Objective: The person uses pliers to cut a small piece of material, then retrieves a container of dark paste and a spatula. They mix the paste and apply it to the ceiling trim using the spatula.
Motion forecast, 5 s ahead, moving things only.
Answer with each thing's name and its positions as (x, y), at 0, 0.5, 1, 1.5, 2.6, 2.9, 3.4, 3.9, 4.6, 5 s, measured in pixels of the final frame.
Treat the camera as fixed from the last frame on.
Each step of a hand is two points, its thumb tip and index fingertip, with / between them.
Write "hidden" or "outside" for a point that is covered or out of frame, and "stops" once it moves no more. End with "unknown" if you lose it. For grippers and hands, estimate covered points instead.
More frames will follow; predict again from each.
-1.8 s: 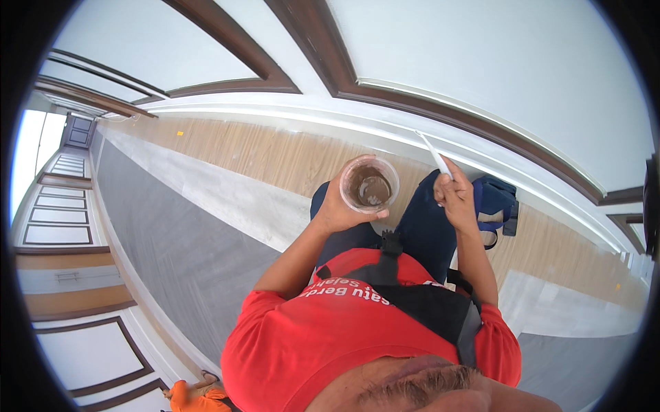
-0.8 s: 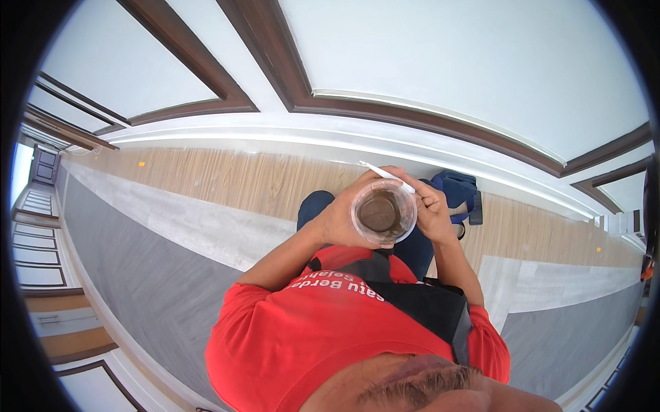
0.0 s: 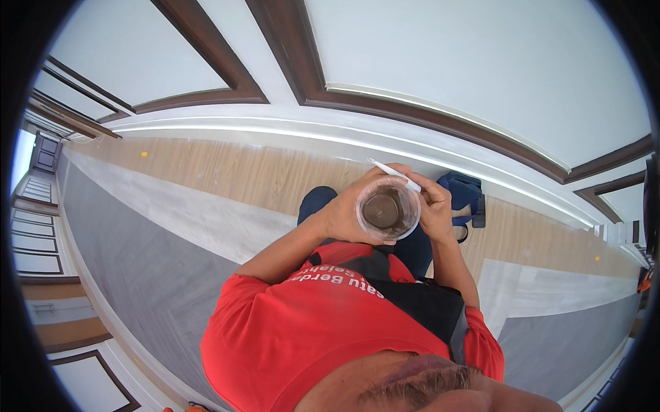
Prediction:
clear plastic cup of brown paste: (388, 208) (382, 202) (380, 200) (349, 185) (334, 173) (348, 178) (347, 177) (347, 176) (331, 164) (331, 164)
small white tapered spatula: (398, 176) (391, 169) (391, 167) (401, 184) (366, 174) (366, 173) (362, 169) (360, 169) (364, 151) (360, 154)
left hand: (390, 249)/(407, 184) (387, 244)/(400, 176) (385, 240)/(397, 174) (358, 208)/(351, 158) (357, 189)/(329, 147) (364, 194)/(341, 149) unknown
right hand: (411, 190)/(407, 171) (405, 183)/(402, 168) (406, 179)/(406, 163) (416, 193)/(413, 178) (373, 185)/(372, 168) (372, 183)/(371, 168) (366, 178)/(366, 165) (364, 179)/(363, 166) (376, 150)/(377, 144) (370, 155)/(369, 146)

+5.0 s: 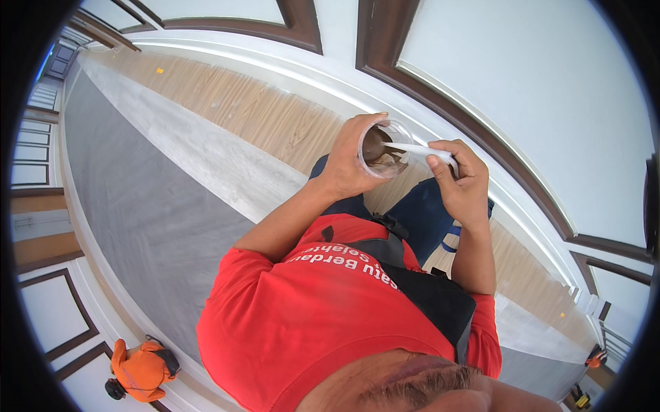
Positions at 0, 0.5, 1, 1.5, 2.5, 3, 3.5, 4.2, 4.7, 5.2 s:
clear plastic cup of brown paste: (385, 148) (380, 154) (375, 154) (374, 155) (366, 129) (339, 101) (317, 120) (308, 119) stops
small white tapered spatula: (421, 150) (397, 148) (384, 152) (382, 152) (413, 123) (419, 54) outside outside outside outside
left hand: (395, 167)/(386, 116) (392, 172)/(384, 122) (389, 172)/(381, 126) (388, 174)/(379, 127) (384, 151)/(361, 98) (363, 124)/(335, 74) (340, 137)/(313, 95) (332, 136)/(304, 97) stops
right hand: (431, 157)/(432, 146) (398, 162)/(398, 146) (387, 164)/(389, 151) (385, 164)/(382, 148) (425, 133)/(424, 122) (423, 63)/(427, 55) outside outside (397, 5)/outside outside

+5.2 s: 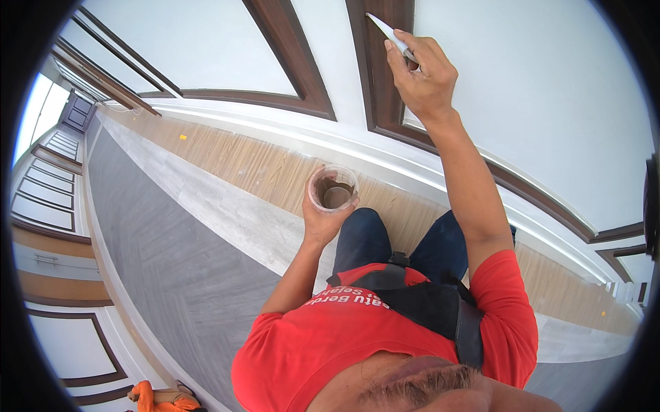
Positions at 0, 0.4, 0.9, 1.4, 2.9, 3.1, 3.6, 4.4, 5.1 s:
clear plastic cup of brown paste: (333, 188) (334, 190) (336, 192) (338, 194) (343, 195) (345, 194) (354, 191) (371, 199) (372, 199)
small white tapered spatula: (393, 36) (391, 48) (390, 56) (389, 72) (389, 87) (387, 91) (416, 132) (375, 191) (374, 192)
left hand: (356, 201)/(326, 169) (356, 203)/(327, 170) (359, 205)/(329, 172) (360, 207)/(331, 173) (365, 209)/(336, 174) (366, 209)/(338, 174) (374, 206)/(344, 167) (390, 217)/(369, 173) (391, 218)/(368, 170)
right hand: (390, 47)/(396, 37) (391, 59)/(395, 49) (389, 70)/(394, 58) (389, 83)/(392, 73) (391, 100)/(391, 90) (392, 104)/(390, 95) (422, 145)/(426, 128) (390, 204)/(382, 194) (391, 204)/(383, 197)

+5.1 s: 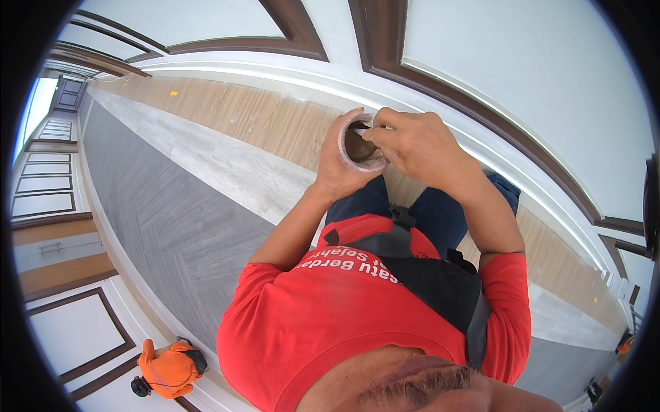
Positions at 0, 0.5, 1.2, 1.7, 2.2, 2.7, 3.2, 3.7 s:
clear plastic cup of brown paste: (364, 142) (364, 142) (363, 142) (366, 140) (363, 135) (357, 134) (353, 130) (340, 136)
small white tapered spatula: (365, 134) (364, 133) (363, 130) (375, 129) (381, 128) (380, 122) (391, 114) (409, 33)
left hand: (385, 165)/(359, 110) (385, 165)/(359, 111) (385, 162)/(359, 112) (387, 160)/(361, 109) (385, 154)/(357, 103) (381, 152)/(348, 103) (377, 148)/(341, 100) (366, 153)/(331, 109)
right hand: (385, 149)/(375, 140) (384, 148)/(373, 140) (381, 144)/(373, 136) (386, 139)/(379, 126) (388, 139)/(381, 122) (393, 132)/(387, 117) (409, 120)/(407, 106) (412, 47)/(419, 37)

